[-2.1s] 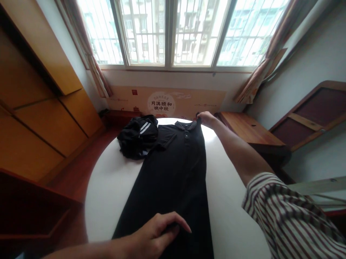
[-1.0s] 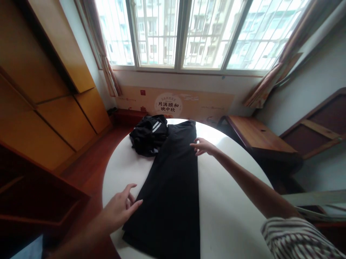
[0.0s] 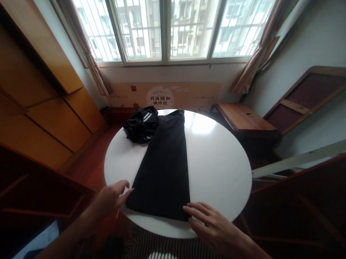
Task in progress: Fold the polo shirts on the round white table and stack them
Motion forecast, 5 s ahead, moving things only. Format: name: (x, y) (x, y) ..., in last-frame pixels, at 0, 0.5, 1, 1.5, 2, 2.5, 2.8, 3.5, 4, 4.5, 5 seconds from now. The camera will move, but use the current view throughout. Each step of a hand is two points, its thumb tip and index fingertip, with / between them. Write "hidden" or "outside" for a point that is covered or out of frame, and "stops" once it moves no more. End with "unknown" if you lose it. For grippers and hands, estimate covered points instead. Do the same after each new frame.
plain black polo shirt: (164, 167) (168, 168) (178, 178) (182, 182) (178, 148) (177, 146) (177, 148) (178, 142) (180, 142) (176, 143) (177, 144)
left hand: (130, 189)/(129, 192) (130, 202)/(143, 204) (146, 229)/(159, 227) (147, 207)/(153, 208) (165, 121)/(164, 127) (162, 125)/(160, 124) (177, 129)/(177, 125) (175, 133)/(176, 130) (176, 149)/(178, 141) (159, 163)/(163, 155) (175, 160)/(176, 156)
right hand: (197, 224)/(186, 221) (202, 216)/(192, 213) (232, 239)/(217, 233) (256, 227)/(238, 214) (192, 121)/(193, 124) (191, 122)/(190, 123) (179, 128)/(179, 123) (170, 160)/(168, 148) (177, 176)/(174, 161) (201, 166)/(192, 164) (190, 135)/(192, 133)

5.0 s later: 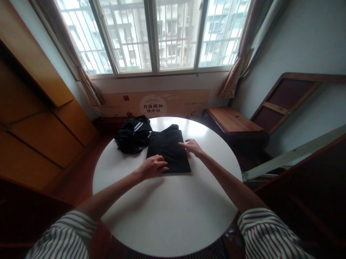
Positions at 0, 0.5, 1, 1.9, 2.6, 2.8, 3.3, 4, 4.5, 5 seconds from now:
plain black polo shirt: (169, 151) (168, 151) (167, 150) (172, 169) (173, 167) (173, 169) stops
left hand: (167, 168)/(168, 165) (173, 169)/(172, 171) (147, 172)/(155, 169) (154, 118)/(152, 120) (157, 160)/(156, 156) (159, 161)/(155, 167) (154, 158)/(149, 167) (158, 144)/(156, 147) (160, 147)/(157, 150) (159, 152)/(164, 148)
right hand: (181, 142)/(183, 139) (180, 139)/(181, 137) (189, 174)/(182, 168) (204, 112)/(205, 118) (177, 180)/(173, 171) (169, 149)/(169, 153) (159, 141)/(160, 143) (157, 135)/(156, 139) (155, 137)/(156, 141) (161, 163)/(162, 155)

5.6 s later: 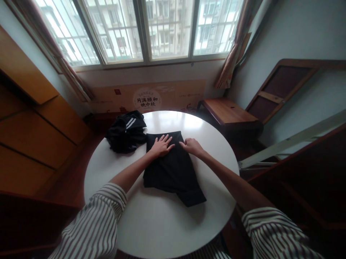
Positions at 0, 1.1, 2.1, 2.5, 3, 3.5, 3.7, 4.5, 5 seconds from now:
plain black polo shirt: (171, 165) (172, 166) (171, 165) (171, 165) (171, 164) (170, 164) (170, 165) (171, 175) (173, 180)
left hand: (174, 145)/(172, 137) (176, 146)/(173, 137) (157, 141)/(158, 136) (157, 141)/(158, 136) (160, 190)/(162, 174) (157, 136)/(155, 131) (157, 132)/(155, 130) (148, 190)/(155, 190) (169, 169)/(170, 159)
right hand: (180, 142)/(184, 146) (181, 138)/(183, 142) (183, 139)/(181, 136) (171, 148)/(169, 141) (172, 141)/(172, 135) (174, 137)/(177, 131) (175, 136)/(176, 133) (205, 181)/(192, 184) (176, 169)/(169, 159)

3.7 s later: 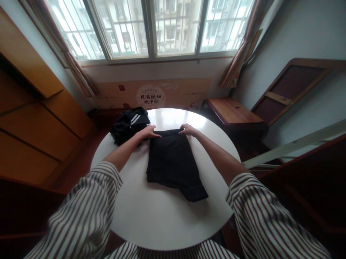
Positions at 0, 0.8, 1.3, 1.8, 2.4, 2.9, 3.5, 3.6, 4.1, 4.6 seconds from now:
plain black polo shirt: (173, 162) (174, 171) (176, 176) (175, 173) (181, 161) (184, 168) (186, 160) (190, 154) (211, 136) (211, 134)
left hand: (161, 130)/(159, 127) (151, 185)/(158, 185) (172, 165)/(174, 156) (160, 163)/(158, 157) (184, 141)/(188, 137) (193, 160)/(193, 151) (191, 181)/(203, 172) (196, 173)/(206, 165) (220, 150)/(223, 142) (215, 145)/(217, 139)
right hand: (178, 134)/(179, 131) (208, 179)/(195, 181) (179, 166)/(173, 156) (183, 157)/(182, 152) (196, 168)/(199, 161) (194, 151)/(189, 145) (190, 148)/(196, 138) (194, 143)/(200, 134) (216, 128)/(219, 123) (213, 125)/(214, 119)

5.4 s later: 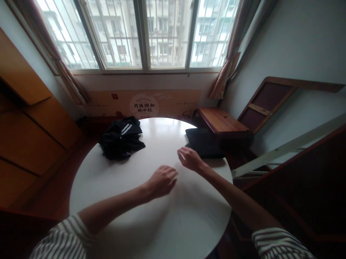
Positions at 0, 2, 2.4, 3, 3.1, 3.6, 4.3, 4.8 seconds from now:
black polo shirt with white sleeve stripes: (122, 138) (153, 157) (155, 171) (153, 186) (153, 187) (156, 192) (158, 181) (159, 150)
left hand: (175, 179)/(178, 175) (136, 150)/(138, 145) (152, 178)/(152, 181) (149, 165)/(147, 157) (148, 165)/(147, 161) (140, 166)/(142, 165) (139, 135)/(141, 137) (143, 151)/(138, 141)
right hand: (178, 153)/(177, 154) (174, 153)/(167, 152) unknown

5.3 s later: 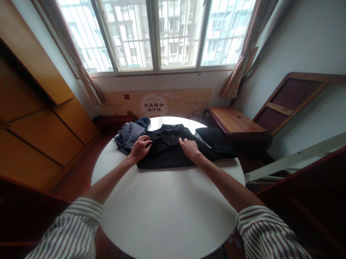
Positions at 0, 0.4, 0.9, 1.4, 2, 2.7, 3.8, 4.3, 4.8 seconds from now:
black polo shirt with white sleeve stripes: (169, 148) (170, 148) (174, 177) (175, 161) (176, 157) (172, 172) (177, 163) (177, 163) (176, 166)
left hand: (151, 144)/(154, 143) (139, 157)/(141, 159) (170, 155)/(171, 148) (170, 140)/(170, 135) (157, 186)/(159, 177) (129, 185)/(133, 192) (167, 146)/(166, 140) (167, 146)/(166, 140) (166, 156)/(166, 149)
right hand: (184, 145)/(179, 141) (193, 160)/(190, 161) (176, 163)/(175, 154) (172, 145)/(171, 140) (187, 194)/(188, 184) (204, 200)/(203, 204) (199, 137)/(206, 136) (201, 130)/(200, 128) unknown

